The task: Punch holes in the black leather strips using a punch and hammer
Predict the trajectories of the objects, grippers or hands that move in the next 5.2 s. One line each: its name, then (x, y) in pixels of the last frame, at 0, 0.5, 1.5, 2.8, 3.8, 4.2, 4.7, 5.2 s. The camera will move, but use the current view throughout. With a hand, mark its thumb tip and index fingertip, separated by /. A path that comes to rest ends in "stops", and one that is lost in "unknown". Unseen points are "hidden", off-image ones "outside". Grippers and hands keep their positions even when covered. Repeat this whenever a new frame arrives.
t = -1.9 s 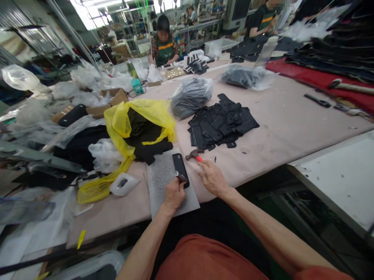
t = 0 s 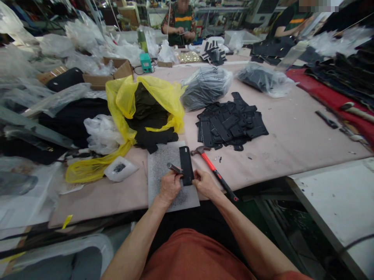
black leather strip: (186, 166) (186, 165) (186, 166) (188, 166) (221, 156) (224, 161) (231, 161) (220, 168)
right hand: (195, 182)/(193, 177) (195, 181)/(191, 178) (194, 179)/(191, 180) (195, 172)/(199, 169) (234, 139)/(223, 147) (239, 141)/(225, 138) (245, 144)/(235, 138) (228, 149)/(218, 149)

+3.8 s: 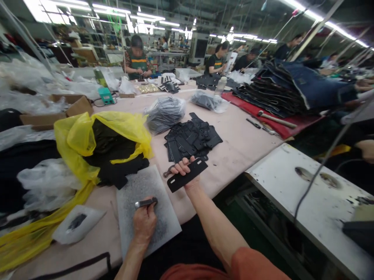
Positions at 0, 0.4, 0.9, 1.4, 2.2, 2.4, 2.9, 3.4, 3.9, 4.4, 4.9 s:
metal hole punch: (146, 203) (147, 201) (145, 201) (143, 200) (129, 204) (128, 204) (132, 206) (128, 203) stops
black leather strip: (187, 174) (192, 177) (199, 175) (192, 184) (185, 133) hidden hidden hidden hidden hidden hidden
black leather strip: hidden hidden hidden hidden hidden hidden (102, 176) (143, 184) (163, 205) (164, 202) (157, 212)
left hand: (151, 203)/(153, 198) (153, 202)/(153, 196) (154, 201)/(153, 196) (151, 201)/(151, 197) (134, 207)/(136, 203) (133, 208)/(136, 203) (133, 210)/(136, 205) (134, 207)/(135, 202) stops
right hand: (193, 156)/(186, 166) (197, 157)/(185, 157) (204, 158)/(194, 155) (193, 165)/(184, 168) (182, 139)/(182, 133) (156, 146)/(154, 144) (106, 183)/(111, 171) (141, 190)/(144, 176) (168, 205)/(165, 197) (170, 201)/(166, 191) (164, 213)/(149, 203)

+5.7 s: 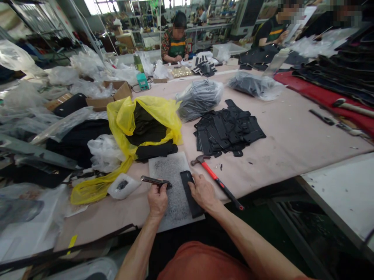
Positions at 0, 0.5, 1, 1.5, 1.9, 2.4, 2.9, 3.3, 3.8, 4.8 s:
red-handled claw hammer: (215, 178) (215, 178) (215, 178) (215, 178) (215, 178) (215, 178) (216, 179) (214, 183) (286, 142) (229, 166)
metal hole punch: (156, 182) (176, 172) (178, 175) (181, 174) (179, 174) (186, 172) stops
left hand: (164, 184)/(164, 182) (183, 176)/(184, 174) (186, 177)/(187, 174) (185, 176)/(188, 174) (185, 175)/(187, 173) (187, 175)/(190, 173) (187, 176)/(190, 173) (187, 177)/(190, 175) stops
right hand: (190, 183)/(192, 177) (192, 188)/(191, 176) (194, 186)/(194, 177) (193, 186)/(194, 176) (194, 186)/(194, 176) (194, 187)/(193, 176) (219, 182)/(220, 177) (210, 184)/(212, 184) (270, 160)/(259, 166) (231, 174)/(236, 181)

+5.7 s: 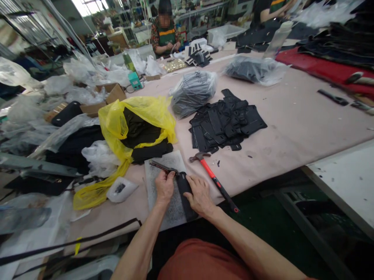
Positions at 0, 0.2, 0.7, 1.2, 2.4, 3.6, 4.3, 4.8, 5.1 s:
red-handled claw hammer: (213, 178) (213, 178) (213, 178) (213, 178) (213, 178) (213, 175) (218, 177) (326, 139) (226, 167)
metal hole punch: (164, 167) (167, 175) (162, 180) (165, 182) (169, 184) (179, 182) stops
black leather strip: (186, 195) (186, 195) (184, 181) (180, 177) (178, 172) stops
left hand: (173, 171)/(173, 170) (176, 179)/(177, 177) (170, 183)/(172, 180) (174, 185)/(176, 182) (179, 186)/(180, 182) (181, 188)/(183, 185) stops
right hand: (187, 193)/(187, 177) (187, 192)/(189, 180) (185, 176)/(188, 176) (186, 195)/(186, 181) (187, 193)/(186, 180) (210, 182)/(210, 180) (215, 192)/(225, 197) (250, 182)/(236, 185) (222, 180)/(229, 187)

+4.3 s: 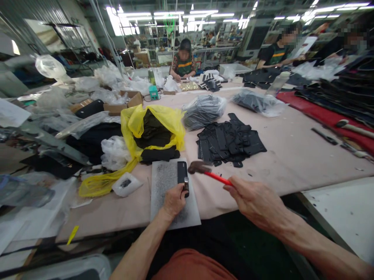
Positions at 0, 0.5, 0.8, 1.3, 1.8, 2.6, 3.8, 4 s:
red-handled claw hammer: (224, 181) (312, 155) (230, 176) (213, 182) (216, 188) stops
metal hole punch: (186, 185) (186, 183) (185, 183) (184, 182) (167, 174) (175, 176) stops
left hand: (184, 190)/(186, 189) (184, 190)/(186, 189) (185, 190)/(187, 188) (186, 189)/(187, 184) (177, 179)/(178, 178) (179, 182)/(182, 179) stops
right hand: (224, 189)/(231, 194) (257, 175)/(245, 179) (228, 182)/(233, 190) (201, 184)/(199, 174) (191, 190)/(186, 178) (188, 193)/(187, 187) (255, 219)/(253, 222) (244, 207)/(241, 201)

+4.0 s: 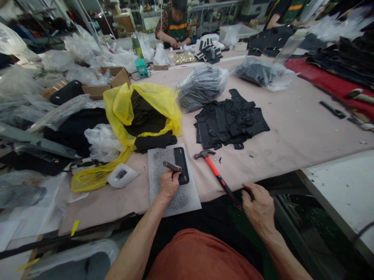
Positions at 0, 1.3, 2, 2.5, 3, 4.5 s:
metal hole punch: (172, 166) (157, 171) stops
bunch of black leather strips: (155, 142) (155, 142) (153, 142) (151, 143) (168, 145) (169, 158)
left hand: (178, 172)/(181, 168) (161, 174)/(164, 170) stops
right hand: (245, 192)/(242, 186) (183, 135)/(184, 132) (161, 143)/(164, 136) (164, 146)/(163, 143) (178, 154)/(175, 154) (187, 168)/(177, 168)

